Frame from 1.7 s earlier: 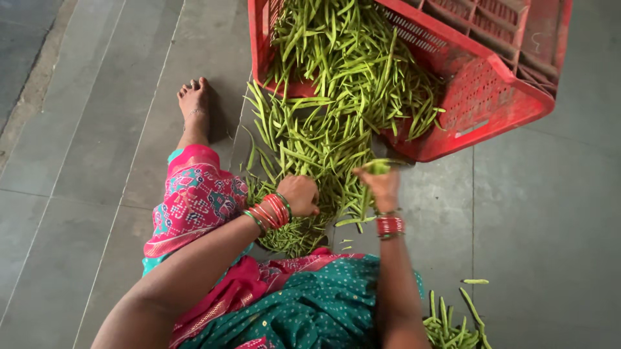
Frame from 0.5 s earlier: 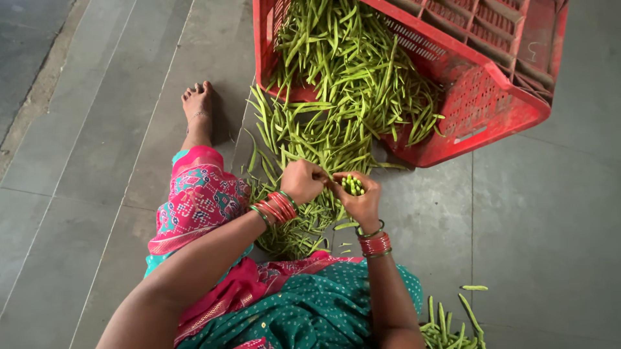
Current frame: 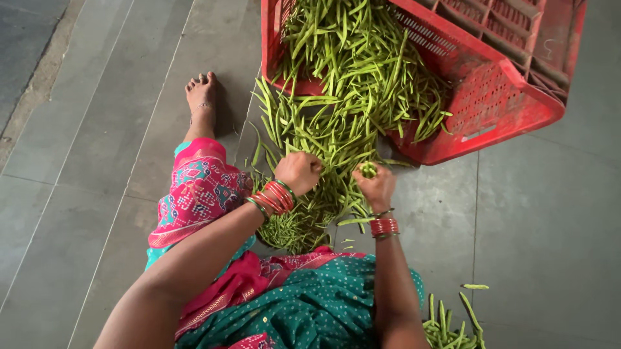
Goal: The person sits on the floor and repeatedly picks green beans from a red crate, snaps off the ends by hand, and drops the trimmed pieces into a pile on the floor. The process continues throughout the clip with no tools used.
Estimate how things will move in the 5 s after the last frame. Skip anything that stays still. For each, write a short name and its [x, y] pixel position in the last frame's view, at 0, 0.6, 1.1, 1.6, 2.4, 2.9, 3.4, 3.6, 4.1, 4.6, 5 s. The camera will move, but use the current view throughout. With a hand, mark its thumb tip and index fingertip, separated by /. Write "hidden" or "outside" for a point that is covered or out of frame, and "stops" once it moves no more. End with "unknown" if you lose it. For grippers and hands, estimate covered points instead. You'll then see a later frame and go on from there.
bunch of green beans: [368, 171] [346, 167] [355, 167] [353, 174] [338, 189] [360, 176] [402, 188] [393, 169] [402, 160] [395, 168] [335, 186]
left hand: [315, 168]/[317, 167] [318, 174]/[317, 175] [317, 181]/[316, 177] [328, 177]/[329, 167] [316, 178]/[322, 167] [335, 171]/[342, 167] [320, 198]/[319, 193] [326, 206]/[318, 191] [326, 188]/[320, 178] [326, 175]/[334, 177] [318, 182]/[316, 182]
right hand: [355, 170]/[358, 167] [340, 167]/[344, 160] [348, 167]/[350, 154] [342, 174]/[345, 167] [331, 186]/[332, 177] [344, 175]/[345, 172] [428, 157]/[421, 163] [375, 159]/[385, 157] [381, 150]/[385, 150] [377, 159]/[380, 158] [330, 186]/[327, 175]

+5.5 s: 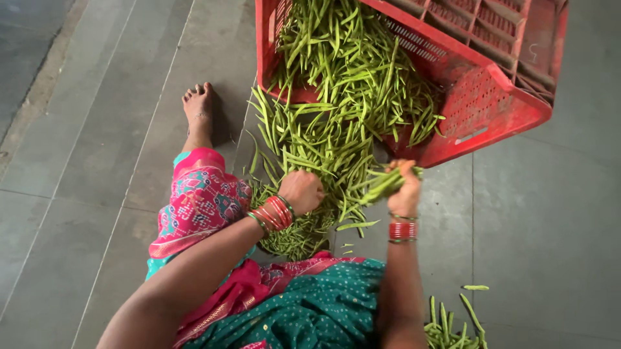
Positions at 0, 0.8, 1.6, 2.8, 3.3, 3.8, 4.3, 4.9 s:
bunch of green beans: [386, 183] [363, 164] [380, 160] [334, 190] [357, 184] [491, 251] hidden hidden
left hand: [320, 193]/[318, 197] [319, 211]/[314, 204] [323, 202]/[320, 192] [313, 183]/[314, 183] [328, 179]/[335, 179] [306, 195]/[306, 191] [313, 198]/[311, 181] [307, 192]/[301, 182]
right hand: [409, 160]/[398, 165] [351, 164]/[366, 172] [360, 157]/[362, 165] [329, 189]/[326, 175] [338, 185]/[340, 181] [477, 238]/[483, 239] [458, 328]/[505, 345] [388, 172]/[393, 149]

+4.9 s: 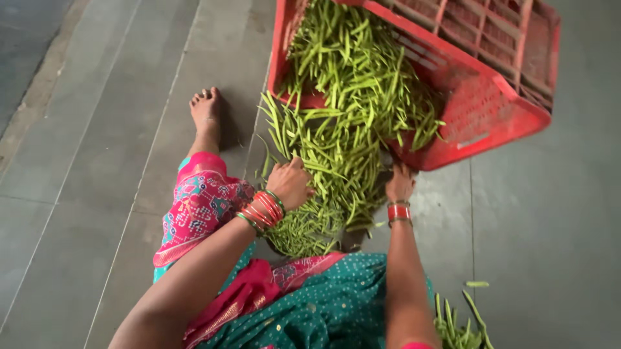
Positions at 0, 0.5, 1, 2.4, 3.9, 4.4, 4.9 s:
bunch of green beans: hidden [386, 187] [351, 187] [374, 187] [349, 186] [347, 199] [369, 198]
left hand: [313, 194]/[307, 185] [322, 204]/[315, 196] [320, 175]/[335, 168] [330, 187]/[331, 197] [324, 195]/[322, 196] stops
right hand: [389, 174]/[394, 152] [399, 199]/[400, 192] [367, 195]/[361, 189] [374, 178]/[376, 175] [343, 190]/[348, 178] [336, 196]/[334, 191] [336, 196]/[336, 193]

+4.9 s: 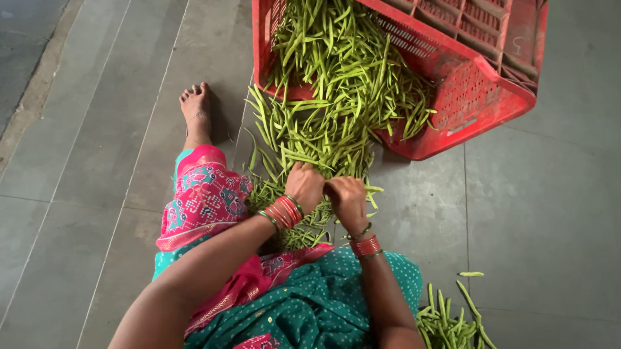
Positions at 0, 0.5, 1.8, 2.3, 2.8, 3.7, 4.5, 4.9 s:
bunch of green beans: [361, 190] [355, 188] [350, 185] [349, 189] [380, 194] [357, 194] [360, 189] [377, 173]
left hand: [317, 187]/[315, 190] [321, 188]/[326, 193] [335, 189]/[333, 186] [320, 186]/[321, 187] [322, 205]/[322, 205] [314, 185]/[317, 181] [323, 192]/[325, 198] [322, 222]/[322, 212]
right hand: [328, 190]/[328, 186] [384, 166]/[378, 168] [364, 167]/[361, 164] [330, 186]/[331, 182] [393, 160]/[383, 170] [342, 203]/[344, 203] [374, 169]/[368, 170] [364, 162]/[363, 160]

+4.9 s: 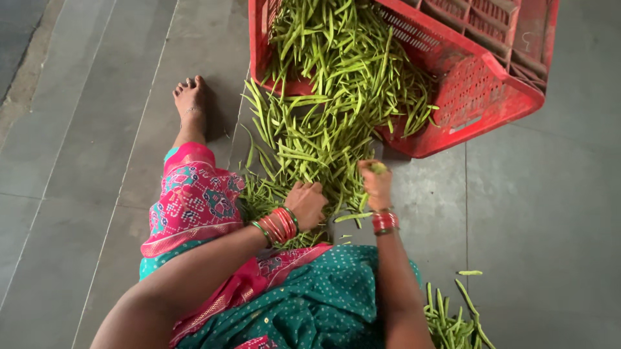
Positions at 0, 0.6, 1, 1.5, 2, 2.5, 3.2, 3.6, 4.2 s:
bunch of green beans: [376, 170] [362, 174] [354, 179] [340, 193] [347, 192] [385, 187] [366, 171] [344, 187] [384, 185]
left hand: [321, 219]/[320, 209] [315, 187]/[313, 180] [314, 183]/[319, 182] [311, 185]/[309, 187] [328, 182]/[337, 177] [311, 211]/[312, 201] [322, 181]/[323, 165] [317, 187]/[315, 188] [317, 180]/[319, 180]
right hand: [363, 159]/[362, 157] [354, 172]/[354, 164] [346, 182]/[341, 170] [328, 188]/[322, 180] [342, 179]/[340, 179] [396, 155]/[387, 161] [352, 169]/[349, 165] [330, 188]/[329, 181] [399, 159]/[386, 166]

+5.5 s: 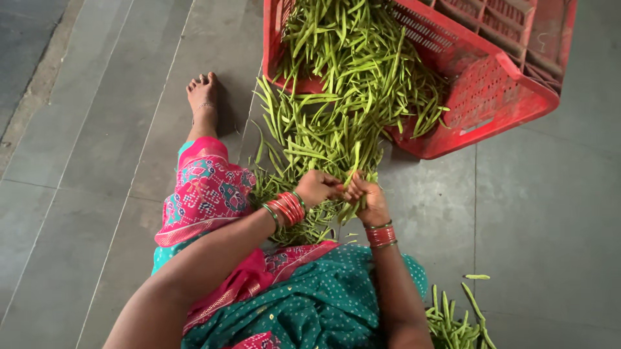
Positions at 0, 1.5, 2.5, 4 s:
bunch of green beans: [353, 202] [385, 173] [363, 189] [393, 191]
left hand: [343, 187]/[345, 185] [320, 202]/[315, 198] [312, 179]/[306, 179] [323, 202]/[323, 197]
right hand: [357, 173]/[356, 174] [369, 164]/[374, 169] [350, 191]/[353, 186] [408, 159]/[400, 165]

